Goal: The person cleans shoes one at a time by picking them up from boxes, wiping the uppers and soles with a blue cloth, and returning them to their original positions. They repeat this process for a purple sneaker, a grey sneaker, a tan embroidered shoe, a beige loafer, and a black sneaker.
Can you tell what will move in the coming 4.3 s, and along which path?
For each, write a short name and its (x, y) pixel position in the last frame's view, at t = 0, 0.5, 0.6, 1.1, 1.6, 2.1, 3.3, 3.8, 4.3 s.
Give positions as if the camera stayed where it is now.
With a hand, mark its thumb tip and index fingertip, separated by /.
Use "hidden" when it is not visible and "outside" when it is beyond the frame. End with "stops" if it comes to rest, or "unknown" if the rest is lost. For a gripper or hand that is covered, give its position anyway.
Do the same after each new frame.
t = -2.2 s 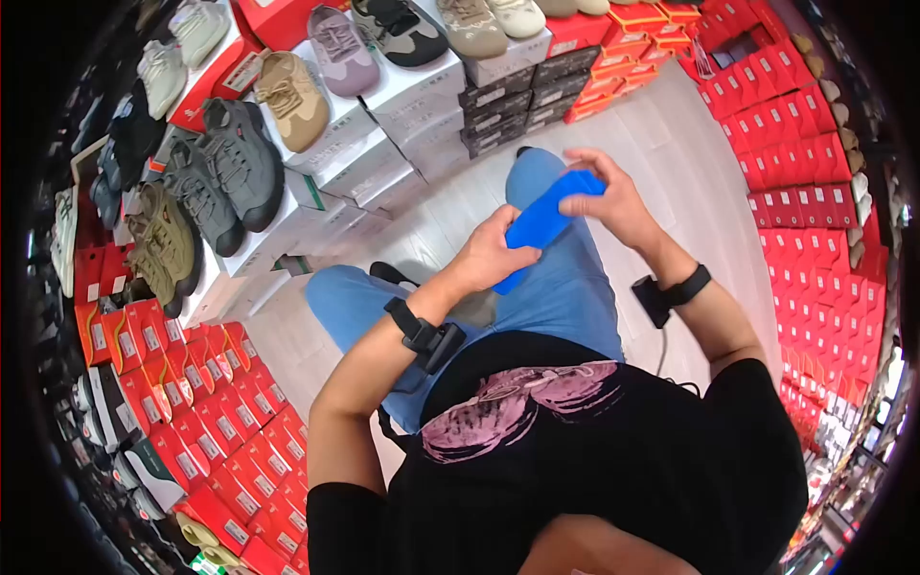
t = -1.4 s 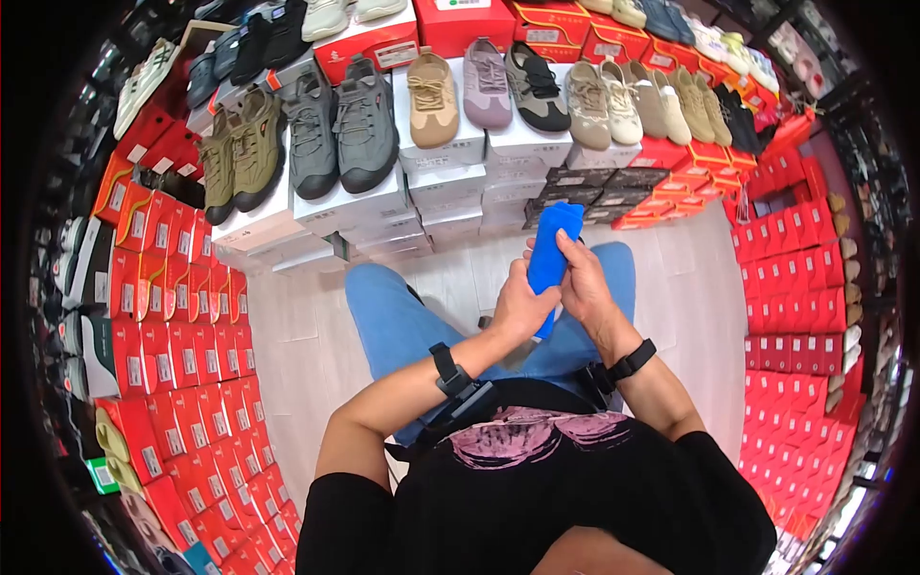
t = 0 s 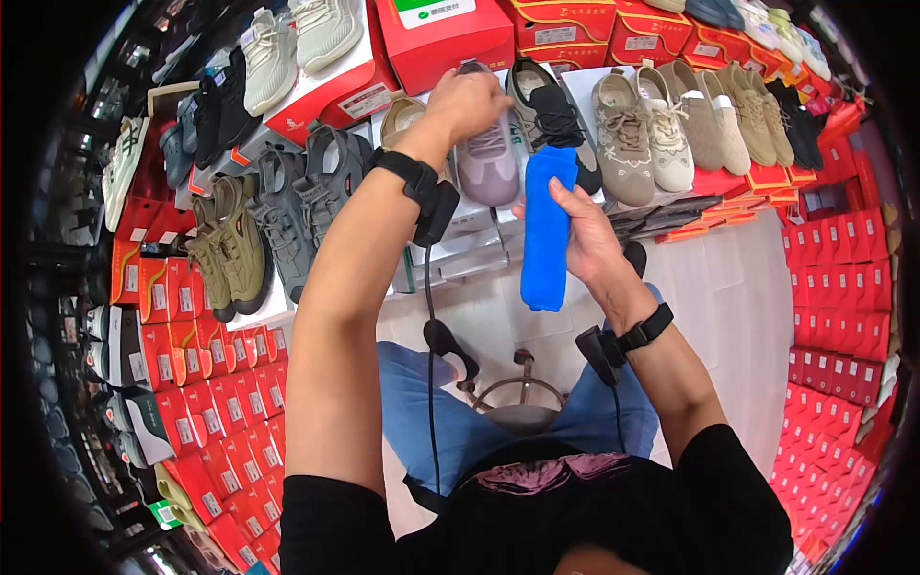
rolled blue cloth: (546, 230) (544, 259) (544, 265) (557, 290) (552, 373) (549, 421) (618, 430) (534, 373) (618, 423)
purple sneaker: (486, 144) (494, 149) (493, 147) (514, 184) (498, 373) (506, 433) (503, 401) (518, 422) (516, 412)
left hand: (510, 102)/(491, 96) (520, 139)/(501, 104) (516, 146)/(499, 110) (522, 162)/(504, 159) (484, 354)/(479, 357) (499, 463)/(496, 422) (504, 441)/(488, 405) (512, 458)/(504, 424) (511, 448)/(499, 411)
right hand: (554, 177)/(538, 178) (558, 211)/(533, 216) (560, 216)/(534, 220) (570, 243)/(546, 243) (542, 342)/(518, 333) (530, 405)/(512, 390) (598, 444)/(576, 426) (501, 380)/(472, 366) (594, 435)/(566, 428)

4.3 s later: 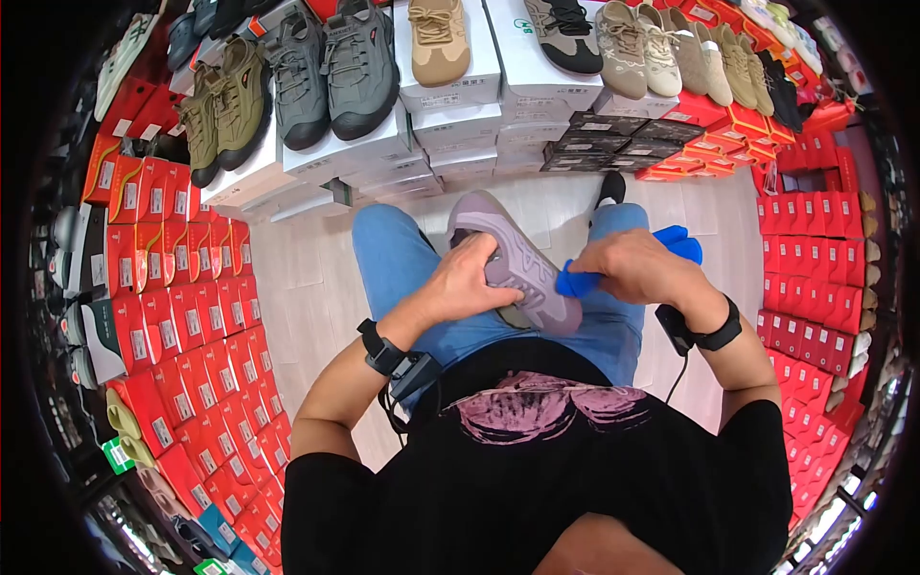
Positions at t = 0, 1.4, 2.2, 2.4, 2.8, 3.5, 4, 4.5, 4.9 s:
rolled blue cloth: (630, 264) (636, 186) (555, 171) (558, 177) (590, 127) (550, 281) (557, 154) (554, 278) (514, 284)
purple sneaker: (516, 263) (460, 170) (485, 205) (480, 199) (494, 189) (455, 154) (493, 188) (435, 150) (450, 144)
left hand: (514, 295)/(502, 250) (444, 179)/(432, 174) (453, 168)/(479, 169) (431, 182)/(462, 178) (451, 178)/(484, 177) (418, 152)/(443, 139) (456, 163)/(483, 152) (392, 158)/(417, 138) (404, 156)/(435, 133)
right hand: (605, 281)/(575, 270) (602, 181)/(578, 162) (508, 186)/(480, 162) (514, 197)/(480, 169) (558, 117)/(525, 82) (525, 281)/(498, 258) (517, 148)/(491, 113) (525, 281)/(499, 259) (495, 223)/(470, 227)

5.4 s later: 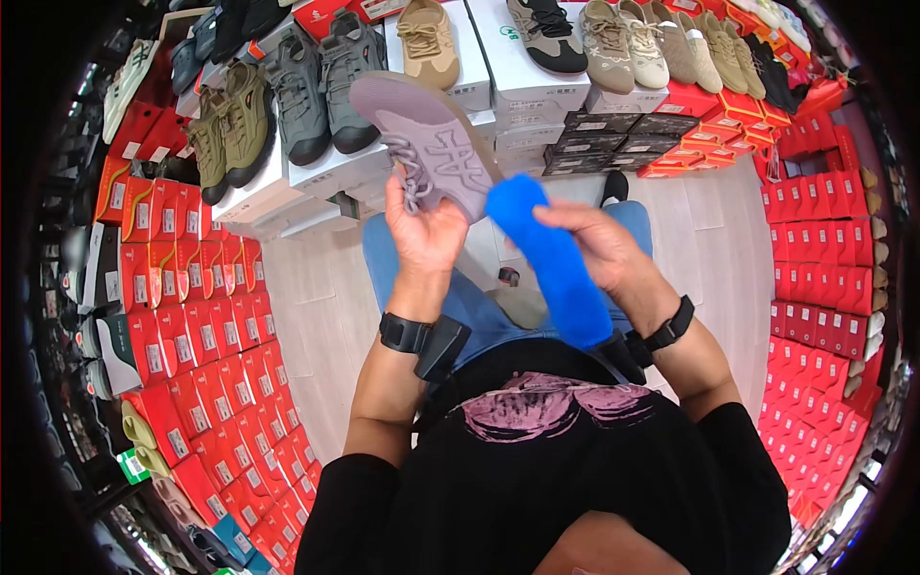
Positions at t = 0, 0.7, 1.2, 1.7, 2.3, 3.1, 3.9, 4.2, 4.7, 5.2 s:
rolled blue cloth: (553, 262) (551, 233) (558, 235) (587, 196) (570, 151) (609, 242) (543, 126) (523, 103) (564, 115) (592, 107)
purple sneaker: (428, 147) (440, 181) (467, 179) (495, 173) (501, 185) (509, 123) (506, 34) (494, 28) (502, 27) (502, 27)
left hand: (392, 169)/(416, 145) (402, 204)/(445, 173) (416, 181)/(459, 165) (439, 163)/(471, 152) (452, 167)/(479, 166) (522, 114)/(482, 101) (527, 31)/(505, 13) (514, 27)/(498, 7) outside (573, 4)/(548, 7)
right hand: (539, 210)/(514, 213) (528, 204)/(530, 178) (535, 206)/(537, 171) (570, 175)/(560, 127) (587, 177)/(572, 134) (605, 226)/(591, 185) (542, 86)/(530, 80) (522, 67)/(512, 64) (571, 80)/(554, 73) (606, 76)/(588, 68)

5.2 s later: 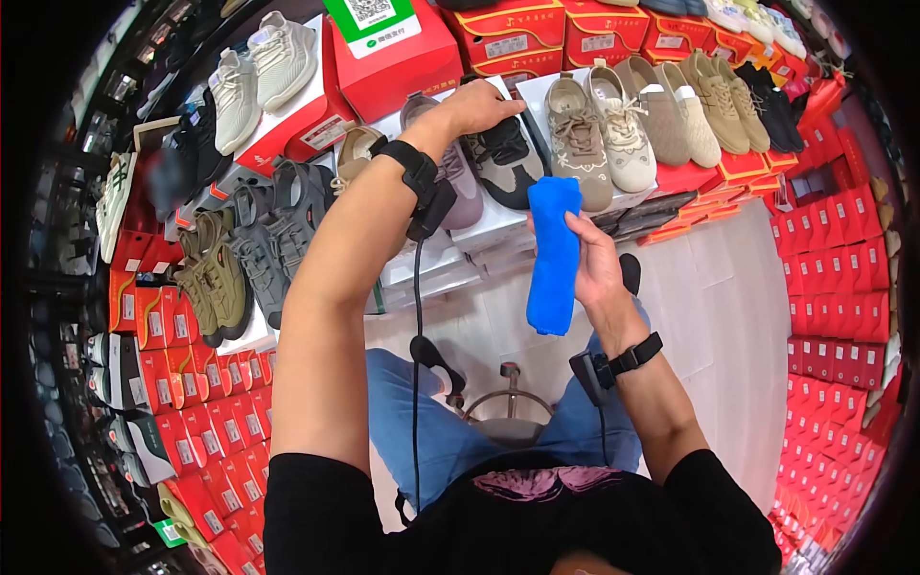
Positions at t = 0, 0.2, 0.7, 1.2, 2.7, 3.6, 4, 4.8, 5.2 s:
rolled blue cloth: (555, 256) (555, 252) (566, 269) (594, 276) (627, 305) (625, 316) (676, 314) (616, 349) (645, 281)
grey and black sneaker: (502, 152) (502, 152) (510, 161) (523, 173) (609, 366) (576, 331) (515, 321) (566, 280) (571, 296)
left hand: (527, 105)/(501, 108) (527, 109)/(497, 108) (525, 126)/(508, 120) (558, 156)/(503, 144) (618, 401)/(608, 359) (599, 358)/(572, 321) (534, 335)/(494, 328) (516, 320)/(540, 298) (547, 320)/(551, 304)
right hand: (569, 214)/(550, 198) (569, 208)/(550, 194) (570, 225)/(550, 210) (597, 234)/(577, 222) (599, 316)/(557, 312) (594, 340)/(561, 338) (654, 314)/(629, 303) (594, 362)/(559, 365) (612, 283)/(585, 269)

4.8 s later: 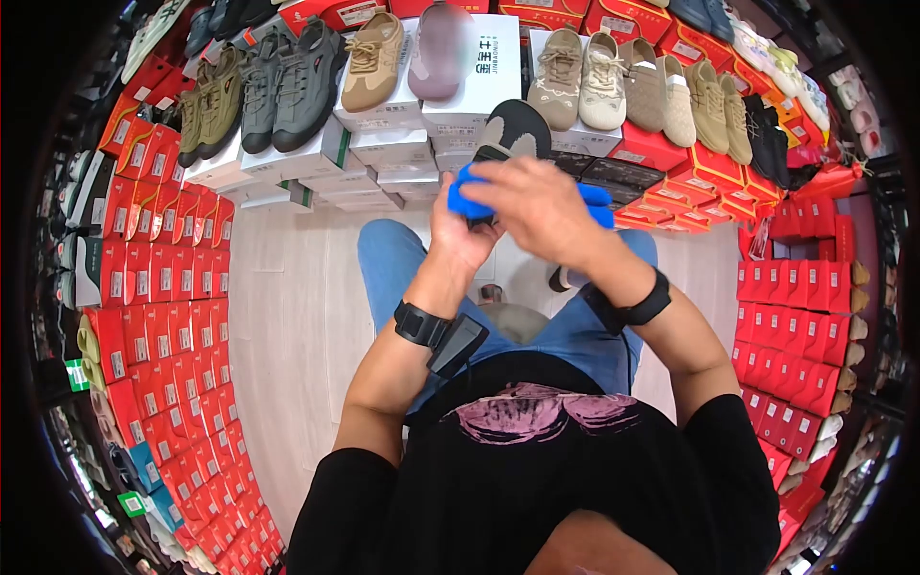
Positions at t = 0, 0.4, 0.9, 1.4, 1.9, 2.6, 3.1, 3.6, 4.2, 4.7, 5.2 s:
rolled blue cloth: (529, 200) (569, 146) (571, 207) (553, 164) (596, 125) (550, 196) (564, 152) (564, 205) (542, 283) (541, 260) (551, 233)
grey and black sneaker: (506, 158) (504, 162) (488, 157) (497, 154) (532, 155) (516, 148) (493, 161) (457, 144) (439, 145) (436, 171) (443, 216)
left hand: (449, 174)/(478, 166) (475, 168)/(485, 167) (464, 167)/(485, 167) (470, 170)/(491, 167) (505, 170)/(521, 171) (475, 173)/(505, 166) (448, 163)/(486, 159) (416, 156)/(437, 149) (395, 156)/(416, 141) (394, 175)/(434, 158) (424, 204)/(455, 194)
right hand: (506, 211)/(470, 190) (539, 143)/(515, 113) (560, 205)/(552, 168) (556, 177)/(546, 144) (595, 140)/(590, 99) (514, 205)/(486, 180) (538, 151)/(513, 126) (562, 220)/(547, 190) (518, 261)/(507, 238) (537, 212)/(520, 213) (534, 198)/(536, 174)

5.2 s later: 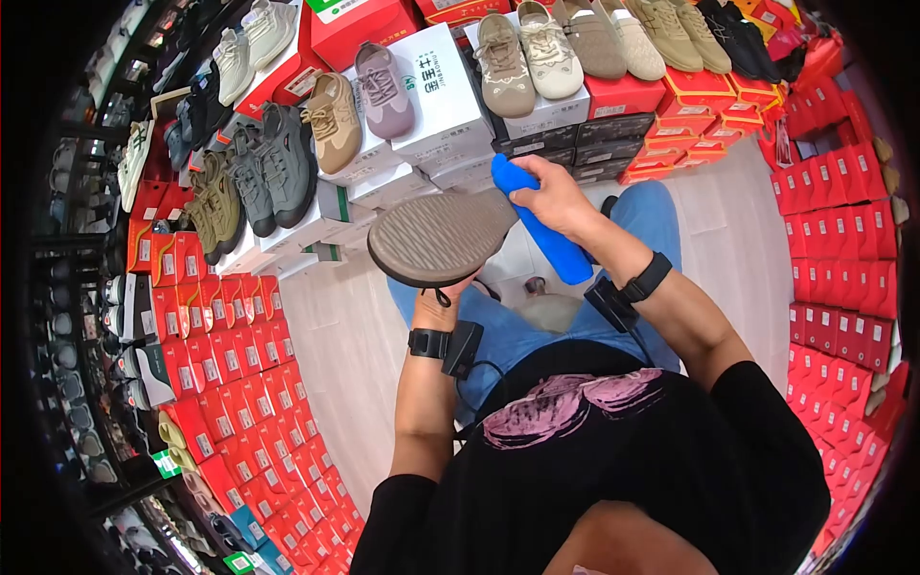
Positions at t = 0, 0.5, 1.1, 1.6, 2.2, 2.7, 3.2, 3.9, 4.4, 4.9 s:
rolled blue cloth: (542, 221) (543, 225) (484, 171) (529, 182) (579, 211) (529, 156) (499, 207) (525, 216) (496, 209) (540, 200)
grey and black sneaker: (443, 237) (471, 218) (484, 217) (486, 207) (453, 198) (478, 216) (475, 258) (484, 298) (485, 300) (503, 307)
left hand: (423, 232)/(446, 214) (426, 207)/(465, 193) (442, 205)/(472, 202) (448, 206)/(480, 196) (416, 212)/(443, 198) (433, 209)/(463, 208) (429, 230)/(453, 235) (458, 294)/(473, 247) (458, 300)/(476, 249) (479, 322)/(504, 265)
right hand: (511, 194)/(508, 169) (515, 197)/(510, 165) (496, 190)/(455, 152) (538, 211)/(517, 188) (568, 222)/(541, 208) (518, 178)/(469, 180) (512, 209)/(452, 187) (510, 222)/(470, 204) (515, 216)/(468, 198) (519, 191)/(482, 173)

